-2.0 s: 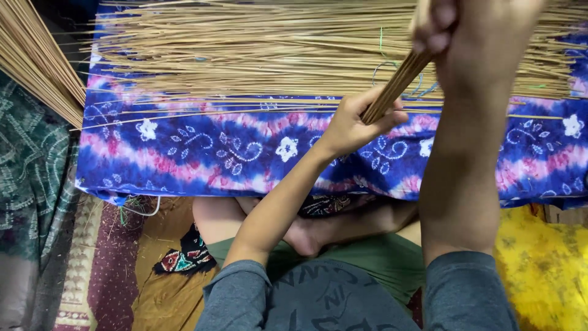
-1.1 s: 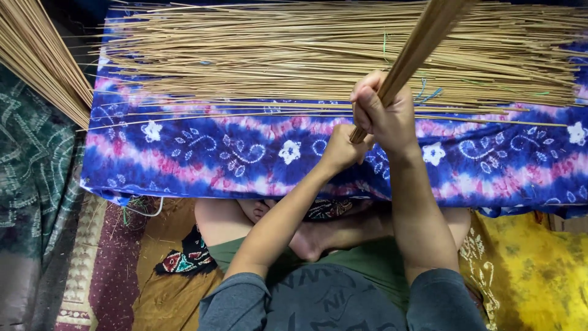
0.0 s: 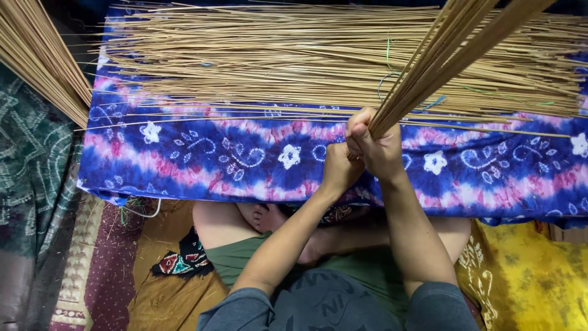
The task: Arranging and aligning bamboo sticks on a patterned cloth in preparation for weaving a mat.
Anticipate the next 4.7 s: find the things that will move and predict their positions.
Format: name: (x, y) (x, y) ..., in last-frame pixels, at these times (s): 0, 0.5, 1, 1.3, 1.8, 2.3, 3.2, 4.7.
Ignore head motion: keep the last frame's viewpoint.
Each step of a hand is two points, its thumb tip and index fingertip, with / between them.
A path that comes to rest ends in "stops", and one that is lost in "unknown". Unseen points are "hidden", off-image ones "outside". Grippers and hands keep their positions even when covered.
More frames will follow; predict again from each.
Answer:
bundle of bamboo sticks: (439, 51) (420, 54) (341, 64) (311, 152) (307, 150) (319, 146) stops
left hand: (362, 155)/(349, 168) (365, 156)/(361, 165) (381, 202)/(383, 180) (332, 187)/(339, 166) (292, 153)/(290, 139) (290, 152)/(291, 136) (305, 163)/(302, 137) (307, 158)/(306, 155)
right hand: (357, 124)/(347, 135) (348, 137)/(339, 142) (399, 149)/(397, 144) (430, 172)/(434, 167) (422, 164)/(424, 152) (412, 170)/(418, 143) (375, 161)/(376, 149) (368, 165)/(370, 158)

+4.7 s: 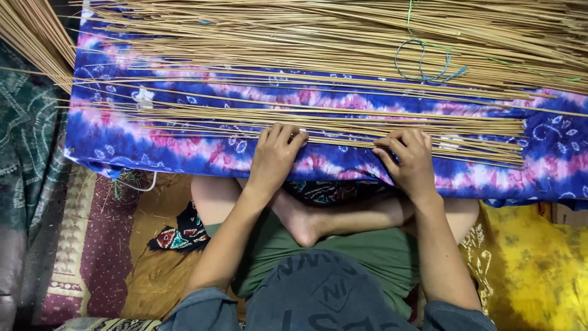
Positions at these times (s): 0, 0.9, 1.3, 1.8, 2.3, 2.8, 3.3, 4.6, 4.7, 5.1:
left hand: (306, 141)/(305, 138) (308, 138)/(304, 135) (303, 145)/(305, 147) (303, 142)/(305, 147) (304, 146)/(305, 149) stops
right hand: (373, 150)/(375, 142) (381, 150)/(384, 146) (382, 151)/(380, 148) (382, 151)/(380, 148) (386, 153)/(381, 151) (382, 155)/(380, 152) stops

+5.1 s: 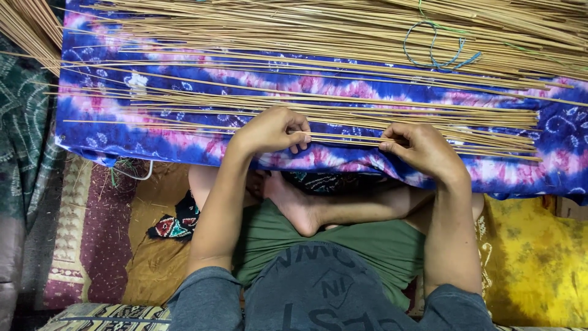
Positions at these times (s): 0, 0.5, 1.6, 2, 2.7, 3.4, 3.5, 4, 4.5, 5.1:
small bunch of bamboo sticks: (322, 137) (324, 138) (323, 137) (324, 143) (312, 143) (302, 146) (302, 146) (300, 147) (304, 149) (303, 140)
left hand: (305, 141)/(305, 144) (297, 136)/(301, 124) (302, 135)/(300, 130) (303, 145)/(296, 141) (281, 144)/(261, 141) (285, 142)/(268, 144) (283, 142)/(266, 143) (291, 146)/(274, 146) (313, 149)/(300, 148) (290, 145)/(288, 113)
right hand: (384, 149)/(384, 144) (392, 152)/(389, 135) (399, 150)/(394, 136) (400, 152)/(404, 150) (420, 155)/(425, 149) (465, 151)/(460, 145) (484, 145)/(475, 146) (552, 145)/(510, 129) (397, 154)/(394, 136) (402, 151)/(403, 129)

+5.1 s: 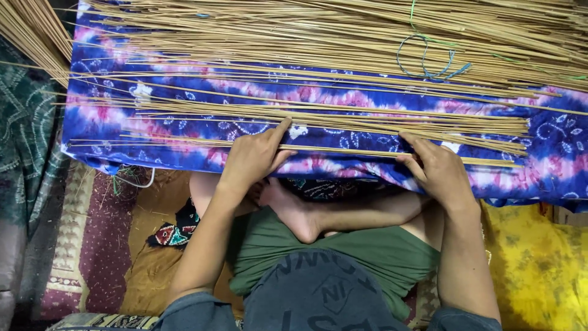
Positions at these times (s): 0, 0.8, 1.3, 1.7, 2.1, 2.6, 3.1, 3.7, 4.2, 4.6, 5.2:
small bunch of bamboo sticks: hidden hidden hidden hidden hidden hidden (323, 121) (315, 134) (317, 131) (317, 133) (311, 131)
left hand: (290, 153)/(288, 122) (290, 139)/(289, 130) (315, 127)/(315, 123) (317, 123)/(311, 120) (314, 126)/(311, 122) (314, 124)/(312, 122) (313, 124)/(310, 117) (306, 135)/(309, 142) (305, 127)/(308, 136) (306, 124)/(307, 134) (298, 135)/(302, 132)
right hand: (401, 158)/(402, 137) (406, 146)/(407, 136) (393, 131)/(395, 120) (381, 139)/(382, 130) (377, 136)/(381, 125) (381, 134)/(388, 129) (391, 125)/(392, 121) (391, 139)/(389, 134) (392, 136)/(390, 132) (390, 137)/(387, 133) (405, 142)/(405, 133)

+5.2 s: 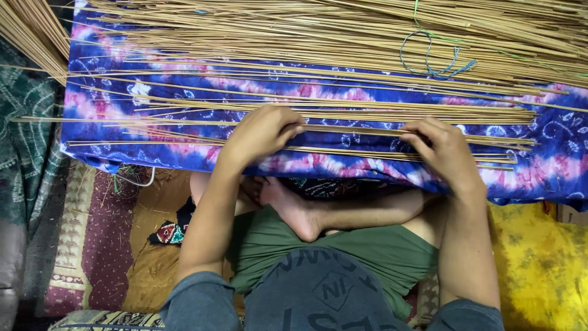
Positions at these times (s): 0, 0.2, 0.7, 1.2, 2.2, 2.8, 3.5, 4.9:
small bunch of bamboo sticks: (311, 128) (293, 131) (294, 146) hidden hidden hidden hidden hidden
small bunch of bamboo sticks: hidden hidden hidden hidden (331, 102) (329, 125) (327, 124) (331, 114)
left hand: (297, 132)/(301, 128) (275, 132)/(276, 126) (286, 150)/(287, 141) (319, 117)/(318, 114) (314, 103)/(315, 105) (304, 120)/(308, 127) (305, 123)/(306, 127) (318, 118)/(304, 115)
right hand: (405, 138)/(405, 129) (435, 145)/(430, 134) (426, 158)/(429, 145) (394, 119)/(393, 114) (400, 116)/(399, 113) (396, 133)/(395, 127) (394, 134)/(393, 127) (401, 128)/(401, 120)

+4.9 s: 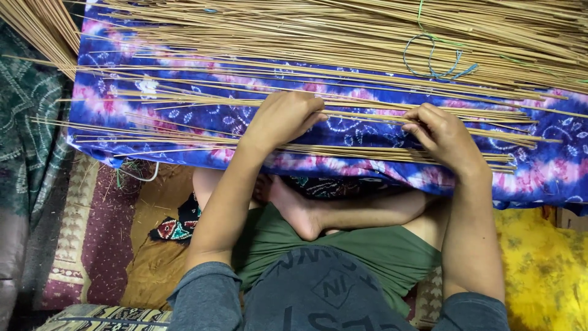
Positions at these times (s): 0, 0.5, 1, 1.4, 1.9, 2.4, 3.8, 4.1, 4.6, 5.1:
bundle of bamboo sticks: (333, 103) (333, 103) (333, 103) (333, 103) (333, 103) (332, 108) (333, 115) stops
small bunch of bamboo sticks: (335, 113) (334, 114) (325, 122) (335, 134) (327, 147) hidden hidden hidden hidden hidden
left hand: (323, 116)/(309, 113) (326, 115)/(314, 111) (327, 124)/(325, 123) (296, 132)/(294, 127) (301, 147)/(298, 137) (310, 111)/(315, 96) (306, 116)/(308, 110) (308, 118)/(309, 120) stops
right hand: (405, 129)/(406, 121) (406, 130)/(406, 125) (395, 133)/(393, 133) (425, 145)/(420, 136) (414, 157)/(418, 143) (402, 117)/(403, 108) (403, 124)/(403, 116) (399, 125)/(400, 124) (399, 130)/(399, 127) (401, 130)/(401, 125)

